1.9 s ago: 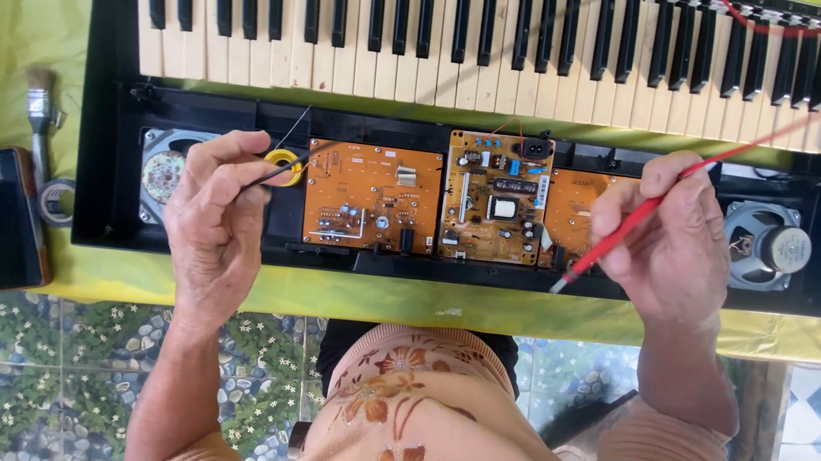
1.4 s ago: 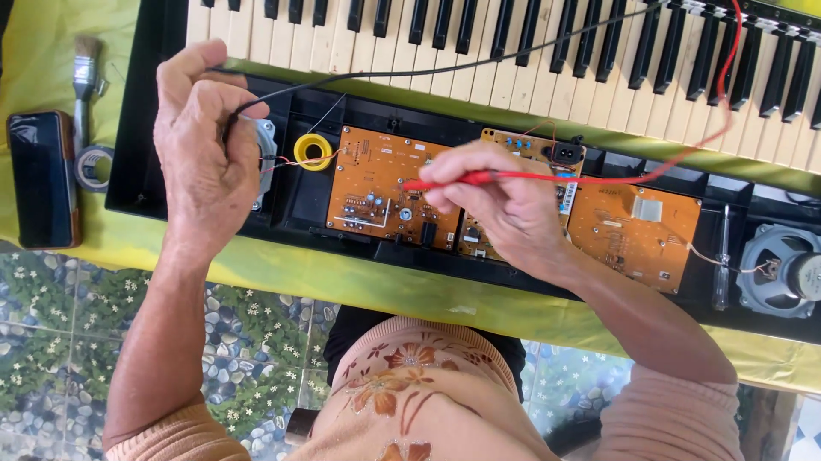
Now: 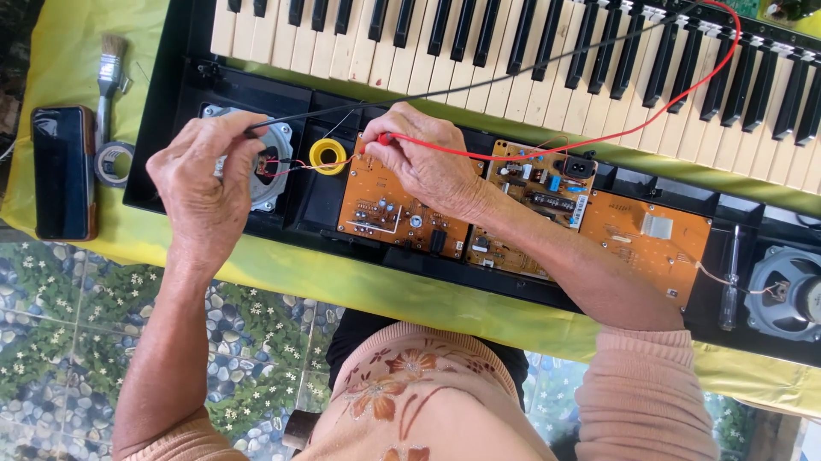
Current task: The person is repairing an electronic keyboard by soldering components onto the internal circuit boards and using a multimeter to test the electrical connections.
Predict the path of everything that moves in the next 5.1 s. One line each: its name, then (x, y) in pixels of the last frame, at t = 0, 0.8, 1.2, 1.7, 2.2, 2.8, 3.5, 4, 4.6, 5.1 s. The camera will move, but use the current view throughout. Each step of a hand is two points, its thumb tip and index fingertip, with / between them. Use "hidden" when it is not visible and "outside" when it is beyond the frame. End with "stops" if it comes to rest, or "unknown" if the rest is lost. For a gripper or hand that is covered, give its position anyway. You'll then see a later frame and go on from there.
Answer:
black multimeter probe: (249, 131) (246, 142) (248, 141) (241, 142) (245, 141) (246, 145) (249, 153) (253, 153) (255, 145) (257, 143)
left hand: (261, 130)/(268, 119) (259, 145)/(258, 133) (258, 145)/(258, 137) (256, 144)/(249, 141) (250, 143)/(256, 133) (256, 146)/(259, 133) (261, 148)/(264, 137) (266, 149)/(269, 137) (261, 146)/(265, 134) (260, 147)/(263, 133)

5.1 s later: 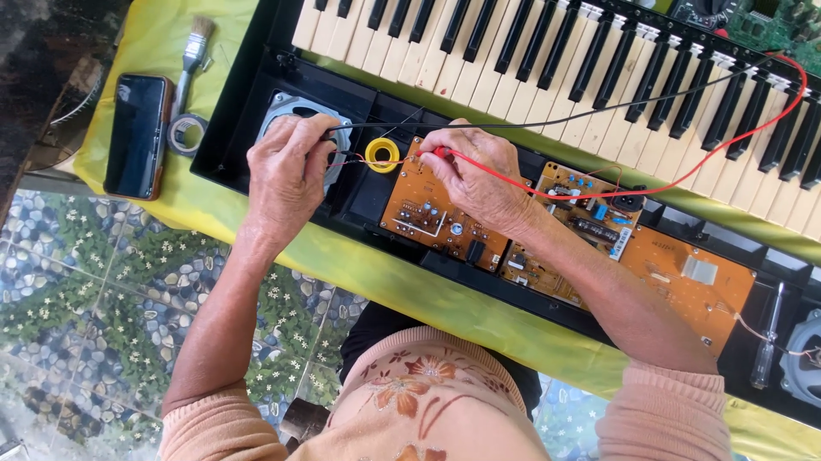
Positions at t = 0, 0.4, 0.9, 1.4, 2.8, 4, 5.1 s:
red multimeter probe: (440, 152) (438, 155) (439, 154) (441, 153) (693, 227) (698, 221) (718, 214)
black multimeter probe: (327, 132) (327, 133) (322, 131) (326, 132) (598, 154) (576, 160) (580, 159)
left hand: (328, 136)/(335, 123) (328, 136)/(335, 123) (329, 135)/(335, 122) (333, 135)/(340, 122) (600, 164)/(611, 157) (586, 168)/(599, 157) (585, 165)/(594, 156)
right hand: (423, 154)/(424, 148) (421, 155)/(420, 148) (423, 152)/(424, 150) (424, 155)/(427, 151) (677, 220)/(678, 220) (682, 210)/(684, 212) (710, 203)/(709, 203)

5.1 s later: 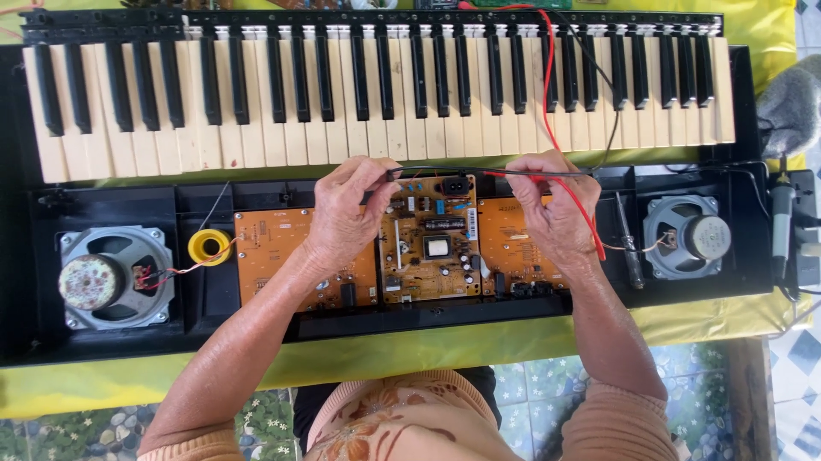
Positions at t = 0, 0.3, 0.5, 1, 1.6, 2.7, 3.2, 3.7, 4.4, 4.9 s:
red multimeter probe: (520, 175) (509, 178) (507, 179) (520, 168) (517, 172) (517, 177) (516, 182) (522, 180) (508, 191) (505, 193)
right hand: (509, 169)/(509, 169) (503, 175)/(507, 171) (498, 179)/(508, 175) (520, 166)/(521, 172) (511, 166)/(515, 174) (513, 167)/(513, 171) (512, 174)/(513, 174) (505, 171)/(506, 172) (492, 181)/(494, 187) (494, 185)/(494, 190)

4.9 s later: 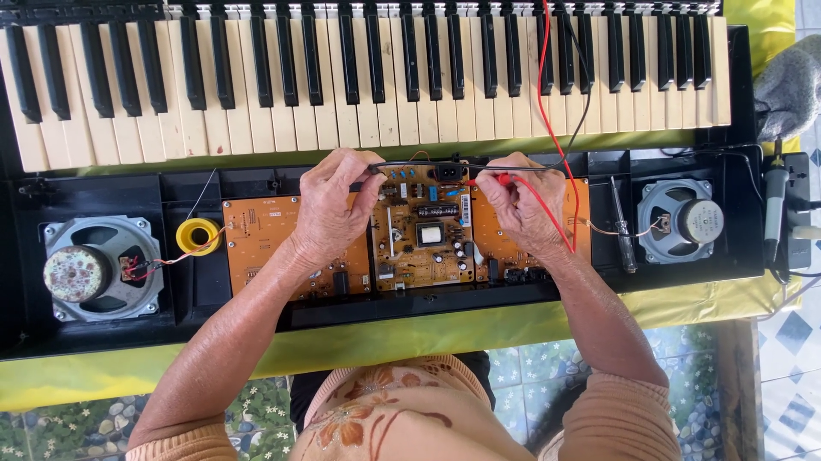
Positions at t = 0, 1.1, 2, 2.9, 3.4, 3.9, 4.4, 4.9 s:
red multimeter probe: (496, 181) (505, 178) (483, 189) (482, 194) (486, 191) (476, 203) (493, 212) (554, 221)
black multimeter probe: (369, 170) (365, 167) (390, 187) (399, 191) (399, 191) (396, 198) (399, 203) (410, 228)
left hand: (379, 171)/(380, 166) (374, 168)/(378, 165) (397, 190)/(404, 183) (402, 192)/(403, 181) (402, 193)/(401, 182) (405, 196)/(411, 185) (408, 208)/(414, 203) (419, 233)/(421, 227)
right hand: (485, 173)/(486, 178) (498, 166)/(500, 174) (482, 183)/(478, 188) (472, 190)/(479, 198) (482, 189)/(484, 193) (467, 195)/(470, 199) (478, 207)/(482, 216) (547, 216)/(543, 216)

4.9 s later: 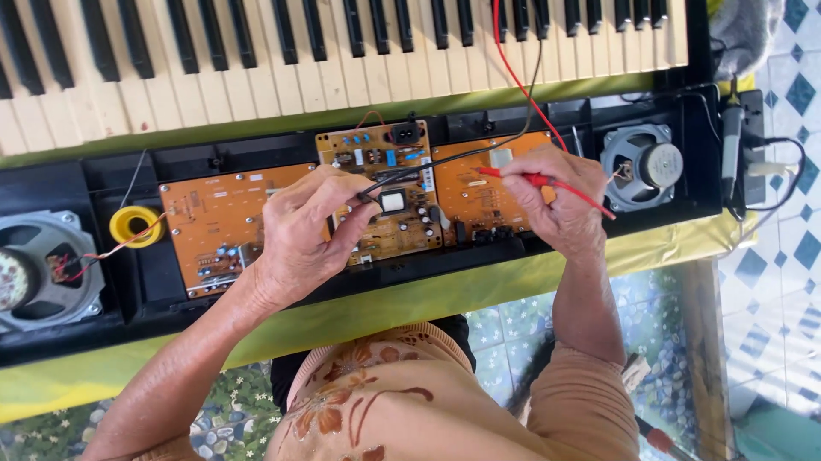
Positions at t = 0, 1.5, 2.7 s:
red multimeter probe: (516, 175) (593, 177) (591, 178)
black multimeter probe: (364, 195) (441, 161) (425, 125)
left hand: (374, 199)/(376, 192) (469, 157)/(467, 151) (433, 127)/(442, 118)
right hand: (508, 170)/(505, 171) (594, 161)/(592, 172) (594, 162)/(589, 173)

